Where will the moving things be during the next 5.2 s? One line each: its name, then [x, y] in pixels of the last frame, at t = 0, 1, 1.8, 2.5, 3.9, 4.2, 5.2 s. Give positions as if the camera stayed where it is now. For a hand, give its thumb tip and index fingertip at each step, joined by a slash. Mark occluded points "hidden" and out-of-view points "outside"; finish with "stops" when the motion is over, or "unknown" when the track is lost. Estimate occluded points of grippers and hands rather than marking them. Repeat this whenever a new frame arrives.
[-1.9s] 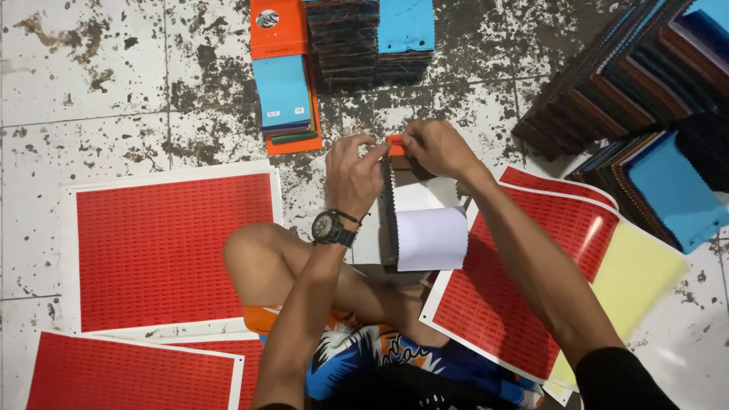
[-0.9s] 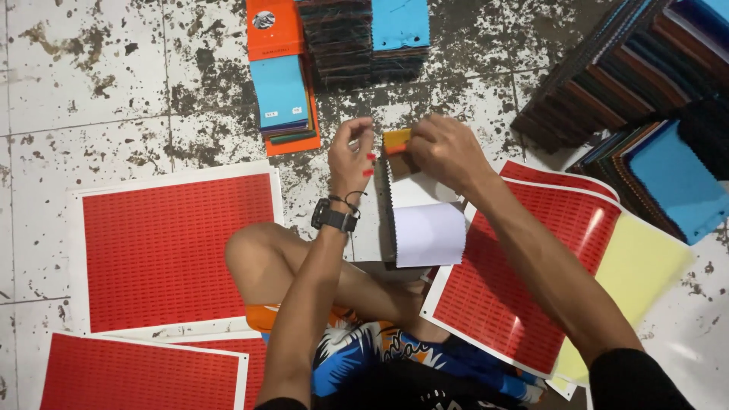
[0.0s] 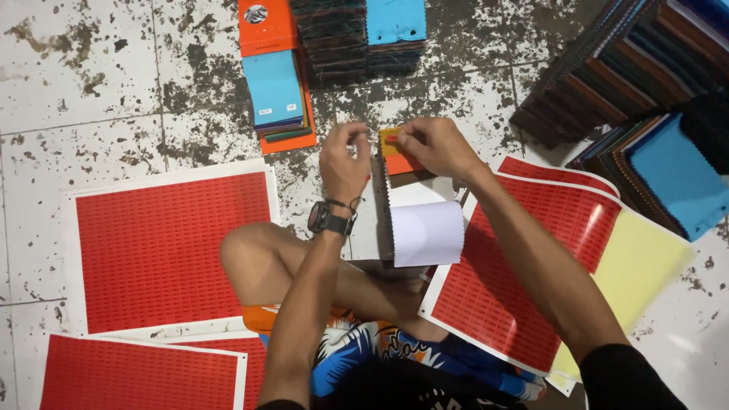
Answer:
small red sticker: hidden hidden [394, 155] [388, 137] hidden hidden hidden
left hand: [360, 132]/[364, 127] [368, 154]/[382, 138] [378, 104]/[385, 101] [357, 147]/[360, 141] [373, 142]/[391, 139] [371, 140]/[382, 150] [384, 164]/[392, 151]
right hand: [400, 142]/[400, 144] [407, 138]/[408, 129] [404, 159]/[398, 157] [397, 143]/[396, 147] [420, 152]/[417, 150] [422, 198]/[400, 125] [443, 252]/[437, 244]

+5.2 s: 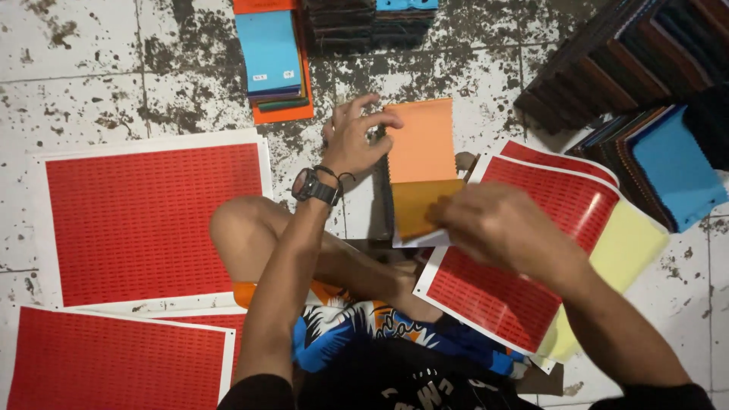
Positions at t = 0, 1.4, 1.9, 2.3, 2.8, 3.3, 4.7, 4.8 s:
red sticker sheet with exposed yellow backing: [544, 253] [544, 253] [550, 260] [547, 265] [556, 269] [581, 269] [572, 268] [568, 269]
left hand: [389, 140]/[398, 127] [407, 186]/[377, 138] [580, 249]/[598, 252] [573, 256]/[590, 246] [563, 257]/[583, 251] [600, 265]/[601, 259] [591, 249]/[629, 218] [585, 253]/[641, 217]
right hand: [449, 234]/[444, 226] [466, 172]/[489, 128] [588, 268]/[585, 255] [565, 265]/[573, 260] [592, 260]/[593, 265] [592, 267]/[600, 258] [578, 259]/[580, 253] [573, 256]/[578, 252]

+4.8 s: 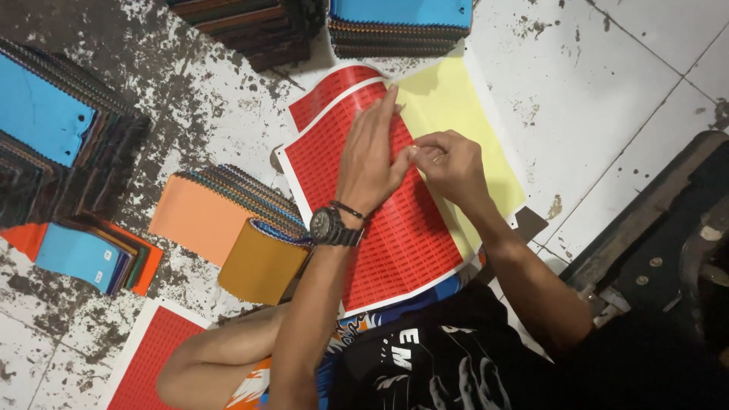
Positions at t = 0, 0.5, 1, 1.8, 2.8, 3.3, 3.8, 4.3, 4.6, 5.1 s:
left hand: [410, 147]/[396, 90] [401, 154]/[399, 94] [409, 140]/[361, 92] [400, 141]/[393, 87] [389, 139]/[359, 76] [402, 134]/[341, 82] [384, 119]/[355, 57] [383, 103]/[337, 65] [368, 100]/[324, 77] [381, 114]/[339, 57]
right hand: [411, 153]/[414, 143] [409, 153]/[412, 146] [424, 153]/[421, 133] [413, 134]/[416, 132] [401, 139]/[406, 132] [410, 154]/[401, 134] [396, 129]/[402, 127] [418, 116]/[418, 118] [389, 143]/[392, 116] [392, 123]/[400, 123]

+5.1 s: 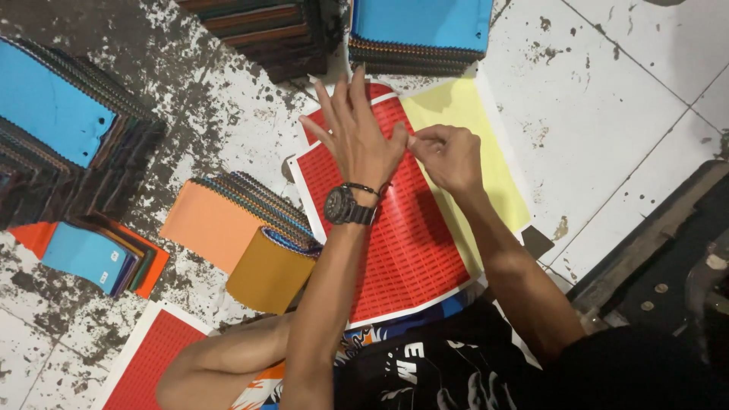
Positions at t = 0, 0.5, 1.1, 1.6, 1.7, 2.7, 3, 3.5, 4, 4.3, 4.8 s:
small red sticker: hidden hidden [229, 165] [171, 263] [173, 262] [175, 226] [179, 222] [180, 226] hidden hidden hidden
small red sticker: hidden hidden [203, 164] [106, 273] [110, 271] hidden hidden [142, 246] [176, 246] [177, 228] [172, 231]
left hand: [397, 129]/[360, 73] [395, 103]/[346, 67] [222, 198]/[218, 169] [121, 298]/[167, 271] [125, 295]/[168, 269] [193, 264]/[169, 241] [194, 263]/[174, 238] [171, 262]/[134, 247] [173, 259]/[141, 236] [166, 269]/[135, 251] [167, 258]/[177, 240]
right hand: [407, 138]/[414, 139] [435, 128]/[435, 130] [301, 199]/[303, 187] [176, 259]/[173, 257] [178, 259]/[174, 257] [176, 225]/[191, 226] [182, 218]/[193, 216] [194, 213]/[177, 215] [190, 241]/[189, 238] [189, 227]/[197, 222] [193, 227]/[198, 219]

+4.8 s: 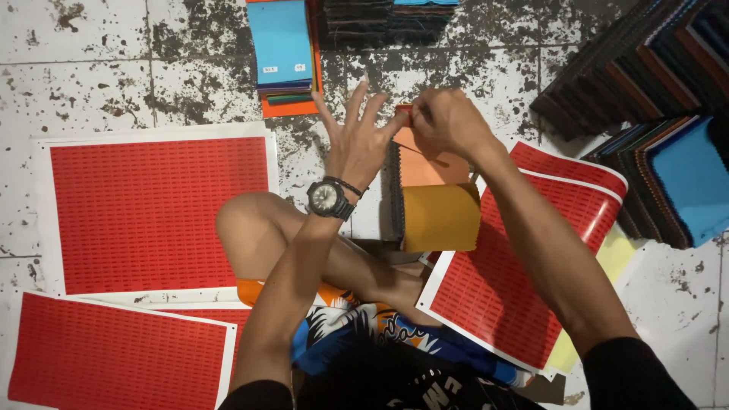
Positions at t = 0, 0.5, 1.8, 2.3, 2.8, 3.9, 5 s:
small red sticker: hidden hidden hidden [405, 138] hidden hidden [409, 122]
left hand: [381, 122]/[401, 120] [378, 127]/[396, 119] [385, 132]/[399, 86] [386, 130]/[399, 88] [374, 121]/[390, 93] [380, 133]/[407, 117] [381, 128]/[392, 91]
right hand: [418, 125]/[419, 124] [423, 114]/[429, 109] [425, 132]/[420, 131] [424, 132]/[419, 134] [425, 124]/[420, 125] [426, 104]/[423, 92] [422, 133]/[419, 136]

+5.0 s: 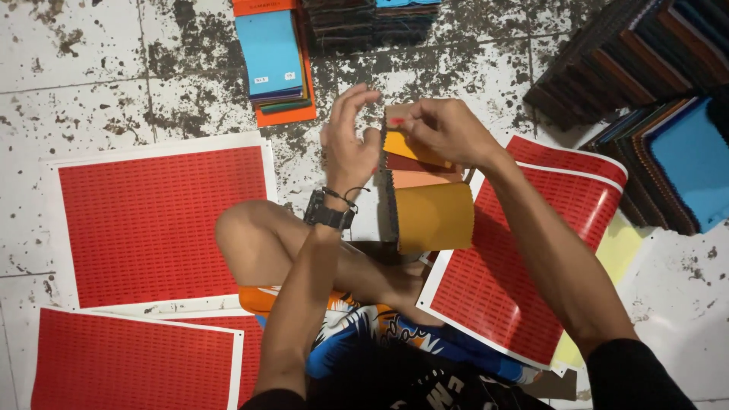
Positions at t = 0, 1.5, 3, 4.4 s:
left hand: [368, 130]/[376, 93] [353, 116]/[357, 80] [368, 130]/[396, 112] [374, 98]/[388, 90]
right hand: [410, 132]/[408, 136] [421, 147]/[418, 137] [410, 111]/[416, 91] [416, 147]/[386, 129]

